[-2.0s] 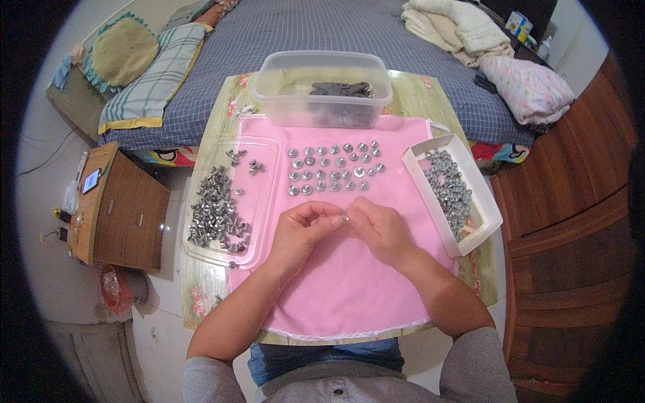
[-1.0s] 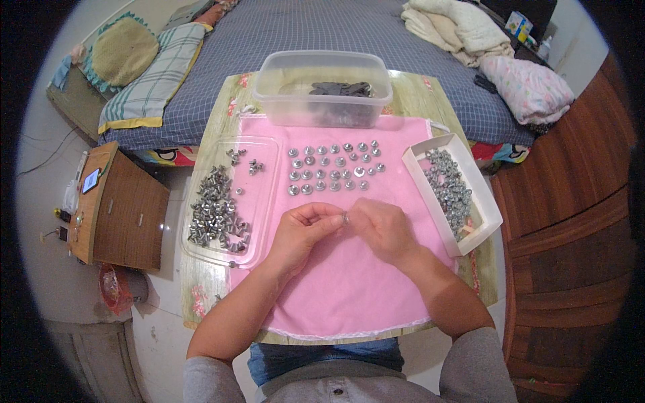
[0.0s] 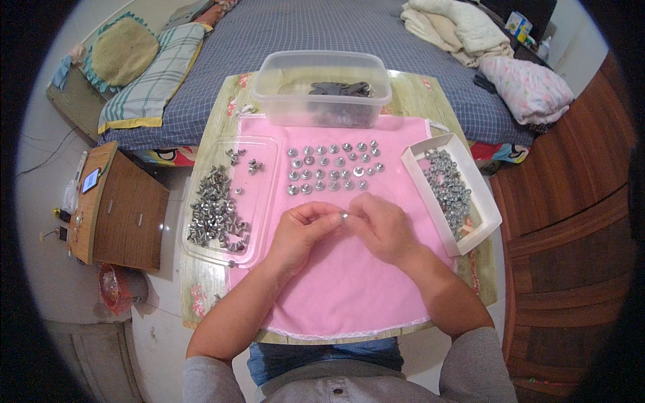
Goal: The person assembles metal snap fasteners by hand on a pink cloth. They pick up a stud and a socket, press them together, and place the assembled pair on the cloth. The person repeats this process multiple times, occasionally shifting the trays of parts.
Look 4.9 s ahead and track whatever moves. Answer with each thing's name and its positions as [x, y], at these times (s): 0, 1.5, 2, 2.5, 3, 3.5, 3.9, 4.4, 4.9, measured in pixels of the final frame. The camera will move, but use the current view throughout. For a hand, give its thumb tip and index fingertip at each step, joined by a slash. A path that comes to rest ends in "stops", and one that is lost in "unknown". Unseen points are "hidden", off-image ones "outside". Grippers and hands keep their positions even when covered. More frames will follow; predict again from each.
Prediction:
assembled metal fastener: [345, 216] [346, 220] [344, 217] [341, 212] [343, 216] [341, 212] [352, 204] [365, 194] [377, 185]
left hand: [337, 219]/[340, 212] [337, 222]/[339, 214] [339, 221]/[335, 212] [337, 219]/[332, 208] [338, 219]/[333, 209] [336, 218]/[332, 203] stops
right hand: [352, 215]/[356, 215] [350, 213]/[358, 220] [350, 208]/[352, 227] [352, 204]/[352, 218] [352, 205]/[349, 229] [351, 204]/[348, 228] [381, 177]/[386, 184] [378, 179]/[386, 181] [439, 178]/[443, 178]

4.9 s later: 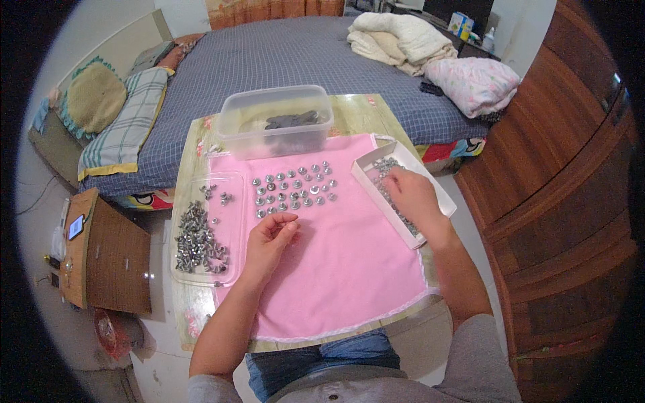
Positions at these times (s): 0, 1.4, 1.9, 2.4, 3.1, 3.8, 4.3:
round metal socket: hidden hidden [331, 214] [330, 227] stops
left hand: [294, 225]/[295, 219] [292, 225]/[294, 221] [297, 227]/[298, 221] [222, 212]/[220, 202] [204, 220]/[200, 213] [202, 217]/[199, 211] [256, 230]/[258, 218]
right hand: [387, 182]/[391, 182] [384, 164]/[383, 163] [337, 209]/[336, 214] [333, 221]/[329, 220] [331, 227]/[325, 224] stops

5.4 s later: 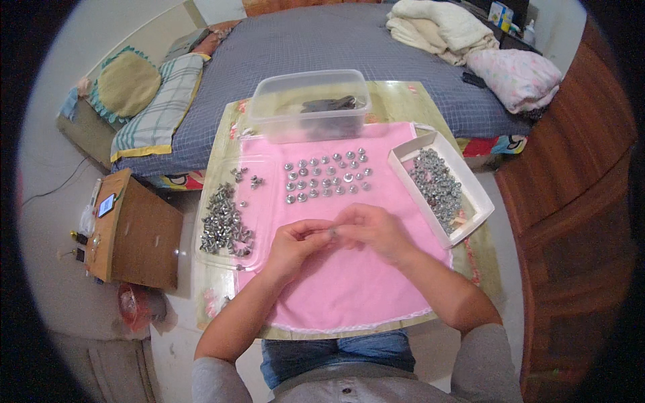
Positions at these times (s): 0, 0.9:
right hand: [340, 228]/[338, 225] [420, 169]/[420, 165]

